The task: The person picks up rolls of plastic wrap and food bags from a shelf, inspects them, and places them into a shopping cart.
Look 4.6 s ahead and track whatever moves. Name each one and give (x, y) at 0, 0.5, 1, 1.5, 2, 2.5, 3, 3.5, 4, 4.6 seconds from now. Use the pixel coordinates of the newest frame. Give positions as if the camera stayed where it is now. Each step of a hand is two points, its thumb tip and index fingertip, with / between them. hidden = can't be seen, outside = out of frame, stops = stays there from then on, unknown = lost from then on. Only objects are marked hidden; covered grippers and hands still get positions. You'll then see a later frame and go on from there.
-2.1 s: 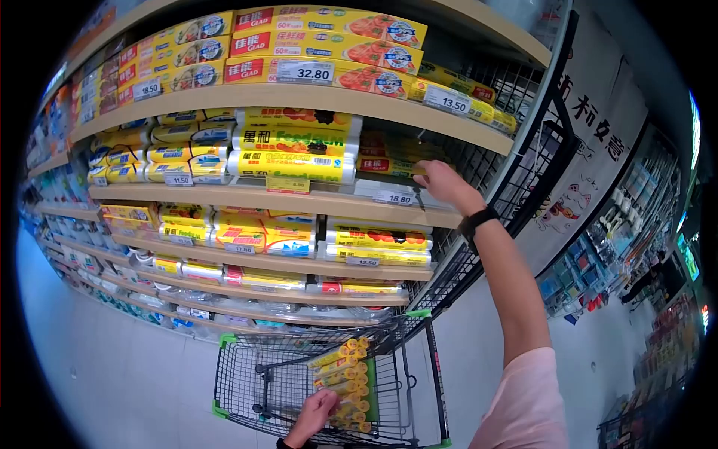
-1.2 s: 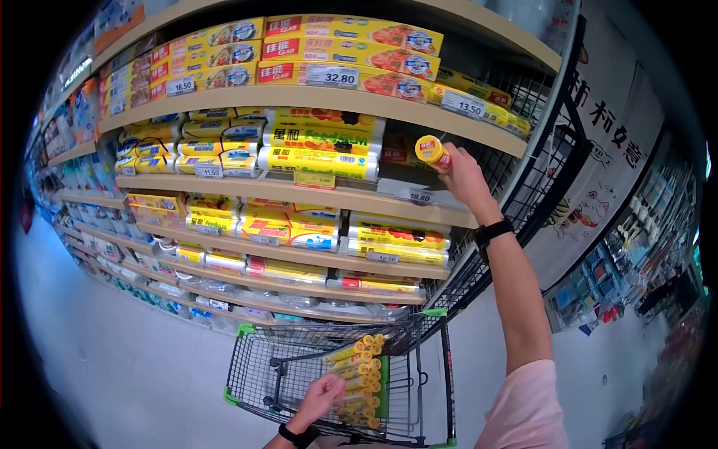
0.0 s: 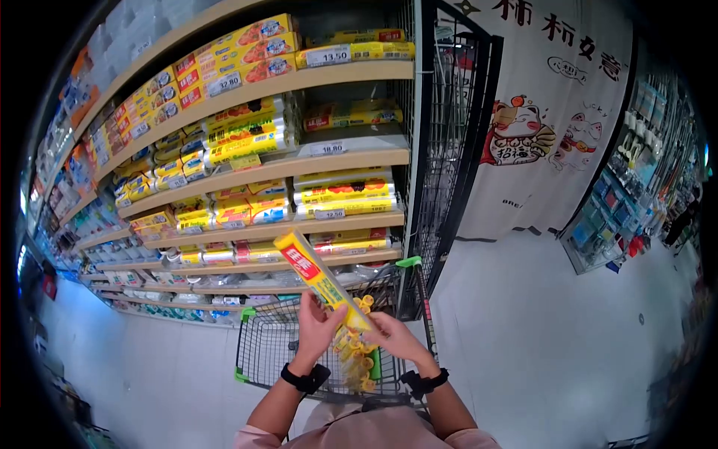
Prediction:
yellow Glad food bag roll: (325, 283) (337, 301) (334, 316) (327, 318) (332, 305) (337, 325) (337, 327) (315, 322) (323, 351) (327, 332)
left hand: (345, 307)/(326, 284) (258, 285)/(270, 283) (281, 314)/(301, 318) (277, 328)/(297, 330) (258, 317)/(269, 310) (325, 342)/(304, 307) (342, 353)/(318, 310) (264, 307)/(261, 301) (274, 368)/(277, 368) (234, 371)/(237, 372)
right hand: (364, 334)/(364, 318) (392, 319)/(401, 294) (362, 333)/(370, 297) (354, 325)/(362, 288) (390, 305)/(396, 277) (372, 350)/(373, 328) (362, 345)/(365, 323) (370, 344)/(368, 323) (359, 340)/(361, 332) (330, 329)/(341, 323)

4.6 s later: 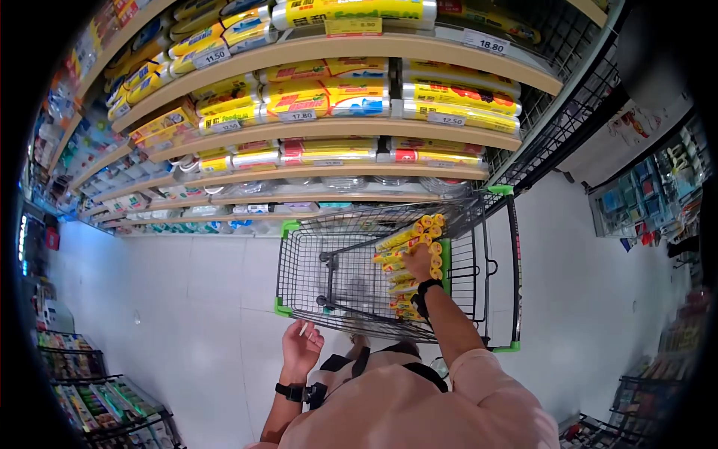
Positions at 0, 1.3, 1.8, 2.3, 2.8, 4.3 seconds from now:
yellow Glad food bag roll: (488, 18) (488, 18) (475, 12) (458, 27) (480, 14) (414, 288)
left hand: (299, 323)/(303, 323) (312, 280)/(313, 292) (358, 271)/(367, 279) (362, 288)/(372, 294) (345, 302)/(351, 311) (340, 308)/(348, 304)
right hand: (403, 254)/(415, 247) (505, 146)/(500, 143) (526, 37)/(519, 33) (515, 44)/(514, 33) (527, 33)/(519, 11) (442, 317)/(446, 282)

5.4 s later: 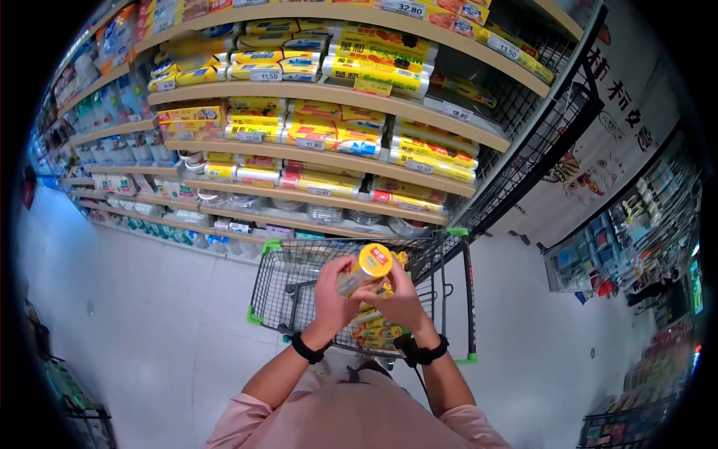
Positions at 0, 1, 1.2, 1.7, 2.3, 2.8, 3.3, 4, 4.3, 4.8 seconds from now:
yellow Glad food bag roll: (363, 271) (295, 284) (301, 284) (309, 288) (349, 301) (369, 310) (364, 299) (368, 297) hidden hidden
left hand: (364, 284)/(349, 260) (264, 283)/(271, 274) (265, 283)/(276, 273) (282, 298)/(285, 280) (281, 299)/(292, 300) (268, 326)/(270, 326) (265, 337)/(266, 338) (269, 332)/(262, 329) (259, 319)/(264, 328) (339, 308)/(342, 318)
right hand: (358, 293)/(368, 260) (355, 295)/(361, 271) (368, 291)/(371, 269) (378, 287)/(383, 261) (402, 303)/(408, 287) (378, 312)/(388, 304) (366, 300)/(375, 290) (373, 299)/(374, 296) (393, 315)/(392, 318) (437, 316)/(433, 315)

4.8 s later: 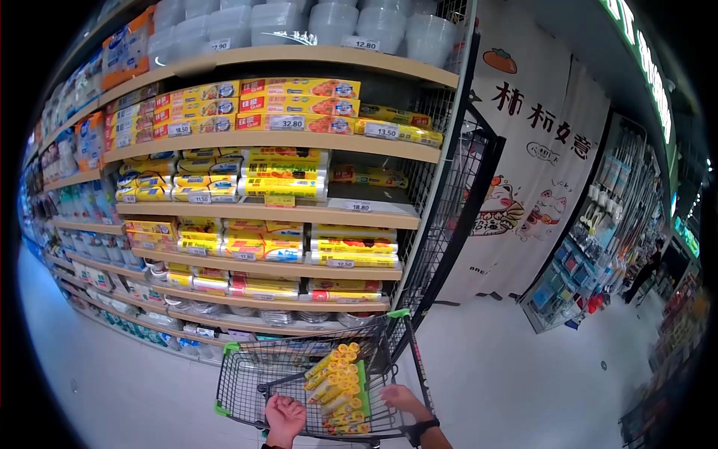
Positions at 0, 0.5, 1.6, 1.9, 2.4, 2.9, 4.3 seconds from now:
yellow Glad food bag roll: (369, 176) (369, 176) (369, 176) (367, 176) (372, 186) (363, 182) (403, 364)
left hand: (276, 394)/(278, 402) (324, 373)/(324, 378) (308, 315)/(308, 318) (295, 312)/(295, 314) (293, 312)/(293, 311) (297, 318)/(296, 320) (356, 367)/(366, 363)
right hand: (383, 395)/(379, 394) (420, 349)/(417, 348) (372, 189)/(372, 176) (364, 186)/(361, 169) (372, 189)/(365, 177) (373, 192)/(367, 175) (443, 365)/(436, 355)

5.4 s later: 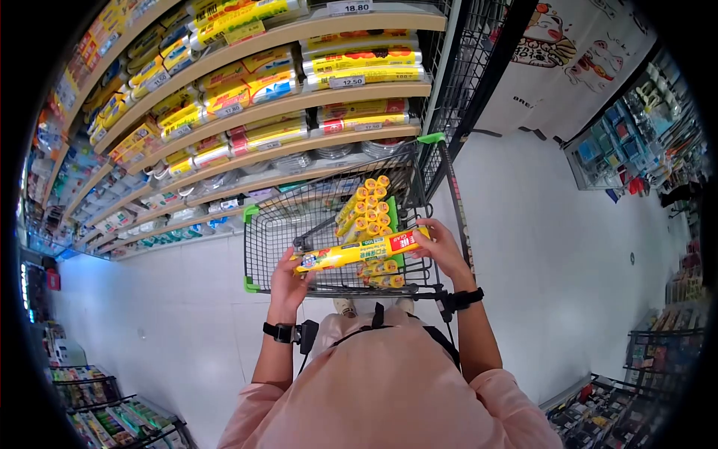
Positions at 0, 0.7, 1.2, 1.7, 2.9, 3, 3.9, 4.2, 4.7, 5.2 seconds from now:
yellow Glad food bag roll: outside outside outside outside outside outside outside (375, 16) (311, 214) (322, 222)
left hand: (298, 260)/(293, 247) (241, 267)/(241, 265) (232, 267)/(231, 267) (251, 247)/(253, 245) (272, 162)/(275, 161) (272, 163)/(275, 160) (238, 188)/(239, 188) (235, 209)/(235, 208) (248, 228)/(266, 227) (255, 234)/(268, 230)
right hand: (417, 232)/(416, 224) (361, 252)/(374, 243) (361, 259)/(366, 252) (382, 190)/(383, 190) outside outside outside (356, 16)/outside (304, 227)/(313, 200) (387, 208)/(367, 206)

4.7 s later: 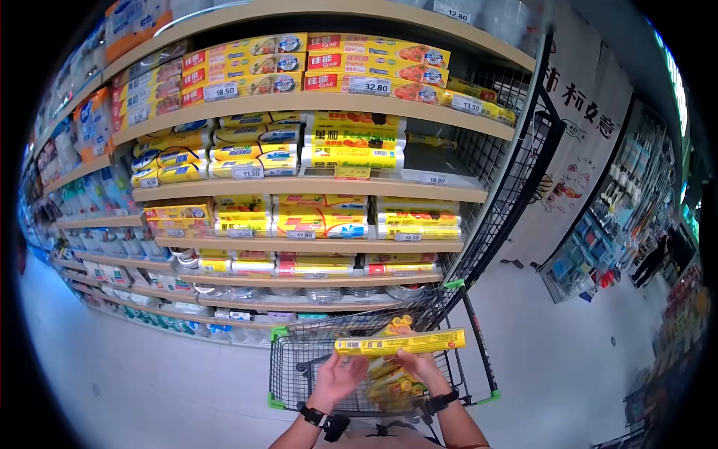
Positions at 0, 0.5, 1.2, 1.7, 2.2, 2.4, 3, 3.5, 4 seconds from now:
yellow Glad food bag roll: (401, 342) (401, 349) (474, 360) (476, 345) (456, 332) (461, 342) (482, 333) (481, 352) (447, 356)
left hand: (334, 350)/(349, 351) (345, 356)/(353, 353) (504, 361)/(500, 340) (517, 346)/(511, 324) (392, 342)/(399, 344) (412, 360)/(419, 366) (479, 355)/(463, 335) (478, 353)/(473, 343) (433, 366)/(428, 358)
right hand: (399, 352)/(400, 331) (447, 337)/(429, 337) (446, 344)/(432, 347) (469, 337)/(457, 336) (498, 326)/(494, 307) (502, 330)/(503, 310) (498, 314)/(492, 297) (489, 322)/(480, 307) (453, 356)/(455, 342)

